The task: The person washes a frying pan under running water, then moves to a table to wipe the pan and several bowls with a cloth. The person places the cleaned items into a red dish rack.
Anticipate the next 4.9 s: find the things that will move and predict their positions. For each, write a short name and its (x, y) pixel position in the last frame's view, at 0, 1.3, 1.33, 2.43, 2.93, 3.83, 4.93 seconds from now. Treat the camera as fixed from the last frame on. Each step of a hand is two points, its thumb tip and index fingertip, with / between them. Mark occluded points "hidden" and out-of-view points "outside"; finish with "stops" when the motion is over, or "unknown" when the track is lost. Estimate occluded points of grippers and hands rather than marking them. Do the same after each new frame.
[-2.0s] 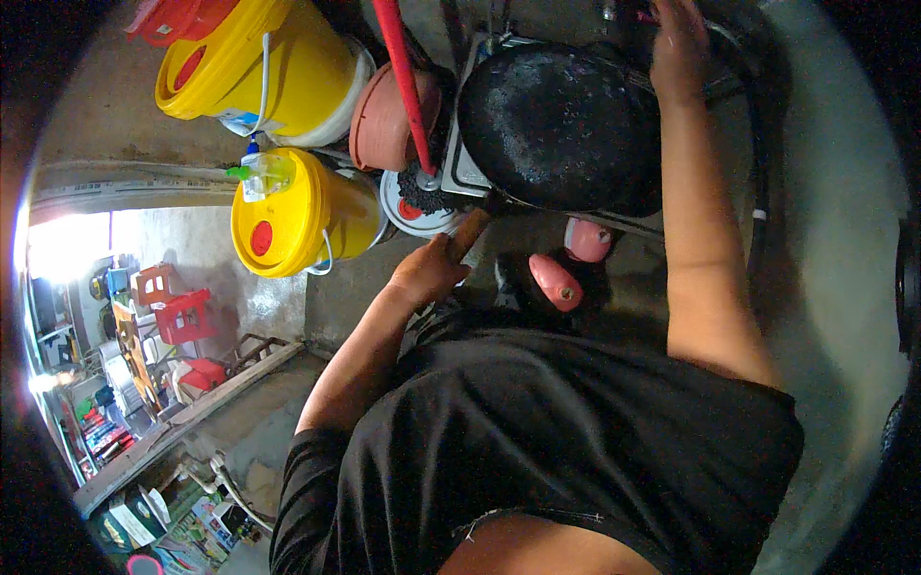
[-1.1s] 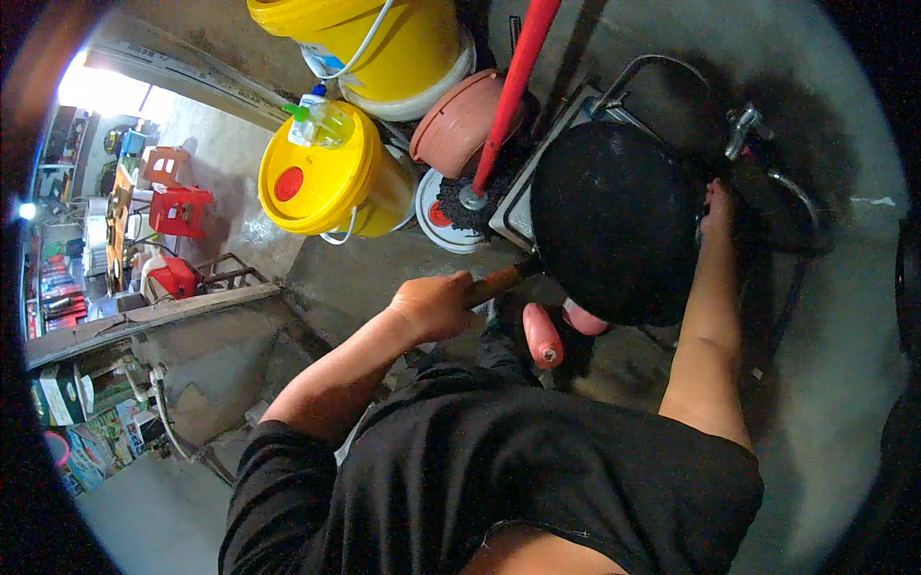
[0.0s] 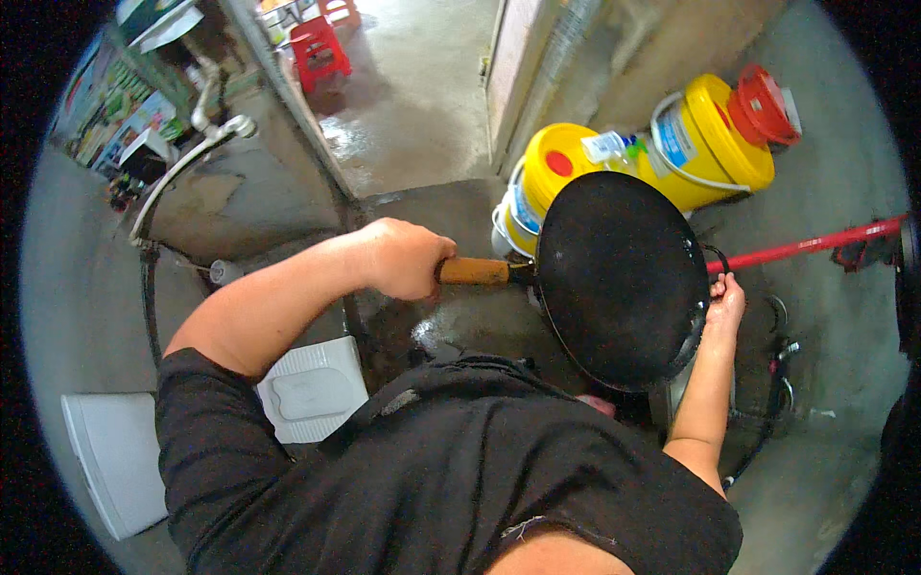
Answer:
black wok with wooden handle: (622, 282) (410, 18) (409, 16) outside outside (257, 13) (254, 10)
left hand: (432, 293)/(436, 268) (330, 67)/(323, 71) (331, 64)/(325, 68) (297, 18)/(291, 24) (260, 17)/(253, 22) (228, 36)/(223, 39) (217, 35)/(216, 36)
right hand: (729, 271)/(723, 275) outside outside outside outside outside outside

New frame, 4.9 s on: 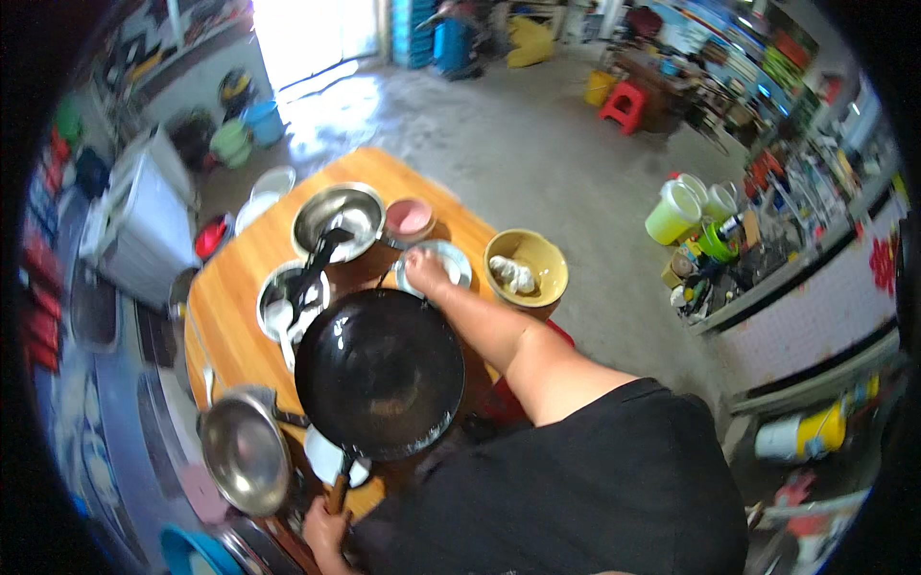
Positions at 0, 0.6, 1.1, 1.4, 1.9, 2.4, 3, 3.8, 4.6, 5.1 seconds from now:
bundle of black chopsticks: (315, 267) (310, 272) (331, 258) (382, 330) (357, 355) (330, 382) (318, 372) hidden (392, 323) (361, 327)
left hand: (349, 512)/(330, 503) (366, 531)/(335, 529) (334, 524)/(305, 523) (350, 445)/(326, 434) (377, 399)/(383, 402) (322, 371)/(335, 350) (334, 362)/(335, 329) (408, 391)/(397, 385) (367, 452)/(357, 443) (430, 555)/(419, 556)
right hand: (408, 260)/(409, 253) (324, 276)/(301, 250) (361, 237)/(363, 236) (430, 311)/(419, 307) (385, 392)/(372, 369) (346, 397)/(338, 376) (346, 362)/(336, 336) (377, 345)/(378, 328) (380, 310)/(380, 301) (351, 317)/(343, 310)

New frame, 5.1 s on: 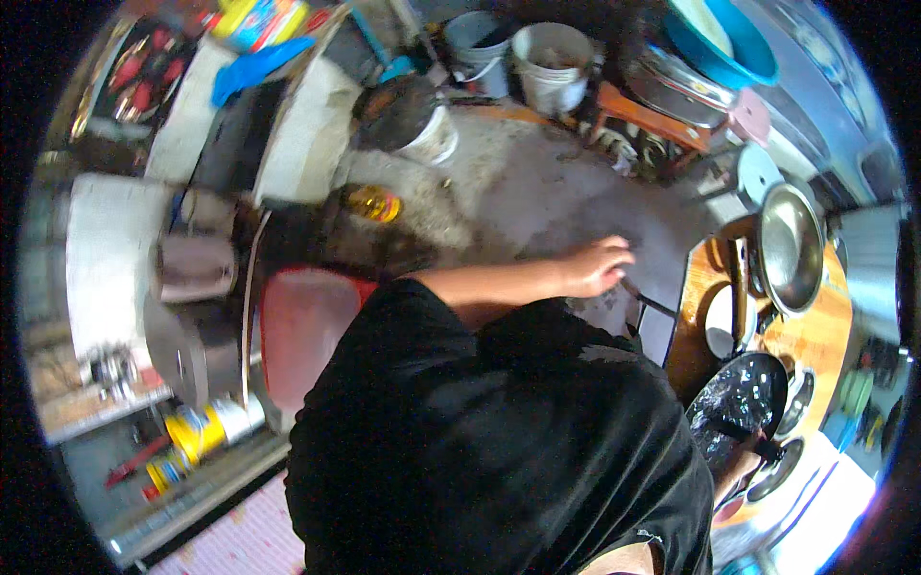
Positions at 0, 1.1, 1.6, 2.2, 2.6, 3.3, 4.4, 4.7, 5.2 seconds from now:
bundle of black chopsticks: (745, 437) (674, 221) (339, 288) hidden hidden hidden hidden hidden hidden
translucent dish rack lid: (309, 331) (249, 351) (263, 338) (263, 338) (263, 338) hidden hidden hidden hidden
white plate: (728, 319) (728, 319) (728, 319) (728, 319) (728, 319) (728, 319) (724, 310) (710, 299) (645, 255)
left hand: (617, 276)/(625, 266) (296, 355)/(286, 338) (352, 331)/(351, 307) (370, 334)/(366, 329) (352, 305)/(344, 297) (413, 253)/(407, 230) (689, 280)/(687, 284) (683, 261)/(687, 255) (628, 201)/(631, 197)
right hand: (752, 434)/(759, 435) (694, 196)/(688, 199) (324, 293)/(339, 288) (513, 262)/(519, 240) (714, 363)/(719, 352) (724, 489)/(728, 487) (595, 565)/(595, 558) (610, 551)/(610, 543) (648, 533)/(647, 526)

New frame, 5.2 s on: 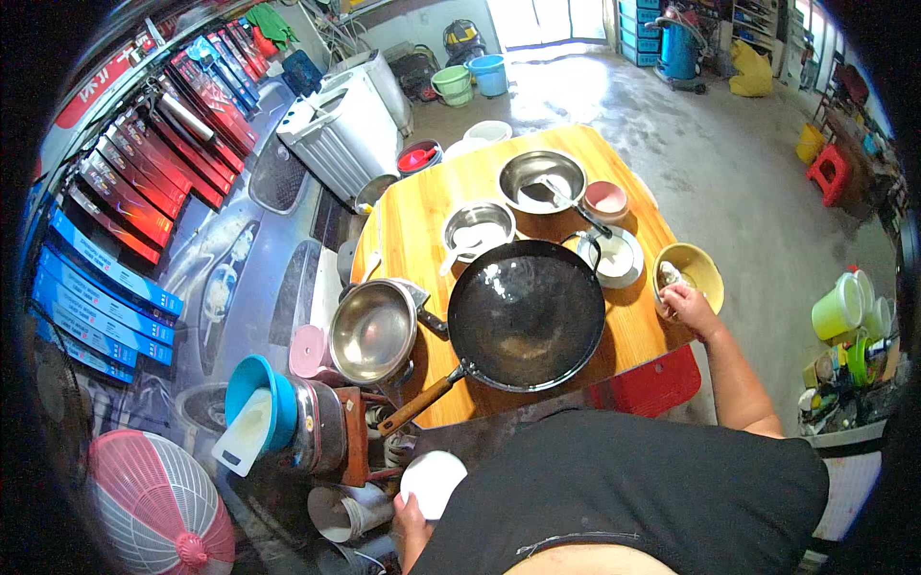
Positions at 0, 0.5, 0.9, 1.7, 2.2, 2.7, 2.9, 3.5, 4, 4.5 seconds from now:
white plate: (433, 484) (478, 352) (531, 345) (503, 307) (449, 360) (447, 365) (435, 373) (419, 392) (449, 356) (485, 358)
white ribbed bowl: (612, 254) (612, 254) (612, 254) (611, 255) (611, 254) (595, 241) (566, 287) (516, 306) (515, 273) (503, 351)
left hand: (411, 490)/(409, 484) (447, 359)/(438, 347) (506, 341)/(506, 339) (475, 334)/(469, 321) (430, 380)/(429, 373) (433, 381)/(432, 371) (422, 389)/(420, 380) (412, 413)/(407, 400) (447, 377)/(437, 366) (467, 371)/(471, 359)
right hand: (666, 294)/(661, 298) (677, 289)/(672, 294) (731, 329)/(723, 331) (620, 262)/(618, 259) (624, 260)/(619, 260) (607, 240)/(608, 217) (572, 284)/(577, 249) (527, 315)/(521, 292) (534, 263)/(517, 240) (521, 336)/(517, 328)

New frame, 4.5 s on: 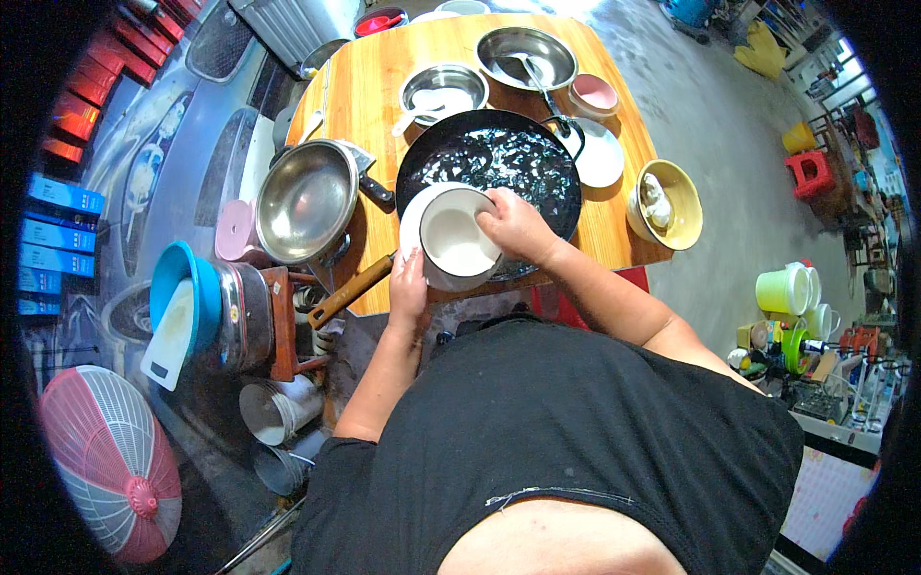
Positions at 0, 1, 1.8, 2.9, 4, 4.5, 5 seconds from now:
white plate: (443, 237) (420, 248) (383, 275) (322, 361) (336, 438) (323, 418) (323, 424)
white ribbed bowl: (460, 231) (431, 252) (359, 308) (315, 394) (333, 463) (316, 438) (314, 443)
pink bowl: (593, 93) (593, 93) (593, 93) (556, 137) (526, 166) (509, 195) (491, 208)
clear plastic container: (591, 108) (591, 108) hidden (539, 144) (506, 157) (500, 177) (502, 154)
left hand: (415, 250)/(421, 237) (420, 262)/(396, 243) (343, 321)/(353, 301) (313, 411)/(312, 391) (340, 473)/(334, 459) (325, 452)/(323, 440) (325, 453)/(323, 444)
right hand: (485, 215)/(480, 206) (447, 241)/(437, 217) (565, 84)/(561, 82) (581, 134)/(569, 124) (530, 138)/(522, 121) (519, 192)/(518, 168) (508, 205)/(501, 205)

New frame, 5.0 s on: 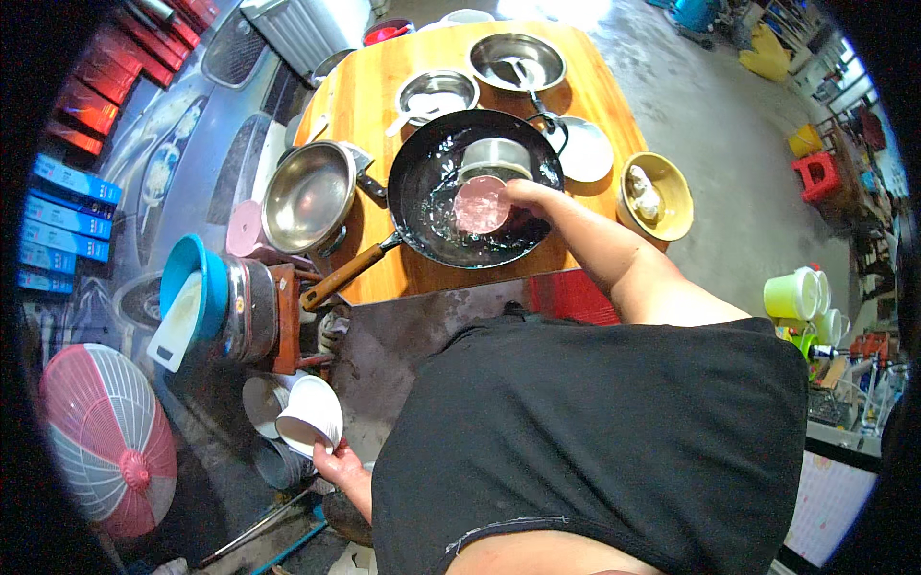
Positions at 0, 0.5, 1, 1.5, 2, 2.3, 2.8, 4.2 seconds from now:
white plate: (315, 410) (322, 402) (343, 360) (347, 328) (361, 354) (342, 363) (370, 379) (331, 484)
white ribbed bowl: (305, 427) (312, 424) (346, 363) (361, 335) hidden hidden hidden hidden
pink bowl: (482, 204) (462, 193) (460, 131) (379, 322) (384, 359) (373, 371) (365, 397) (350, 465)
clear plastic container: (495, 162) (495, 162) (495, 162) (495, 162) (495, 162) (495, 162) (481, 137) (540, 39)
left hand: (315, 438)/(314, 429) (319, 433)/(315, 423) (336, 377)/(329, 371) (360, 336)/(360, 323) (359, 373)/(364, 358) (349, 387)/(349, 373) (346, 416)/(348, 402) (352, 490)/(344, 480)
right hand: (498, 201)/(492, 202) (481, 191)/(464, 174) (495, 128)/(463, 102) (380, 289)/(362, 284) (374, 324)/(367, 312) (474, 185)/(479, 190) (495, 160)/(493, 165) (493, 118)/(496, 105)

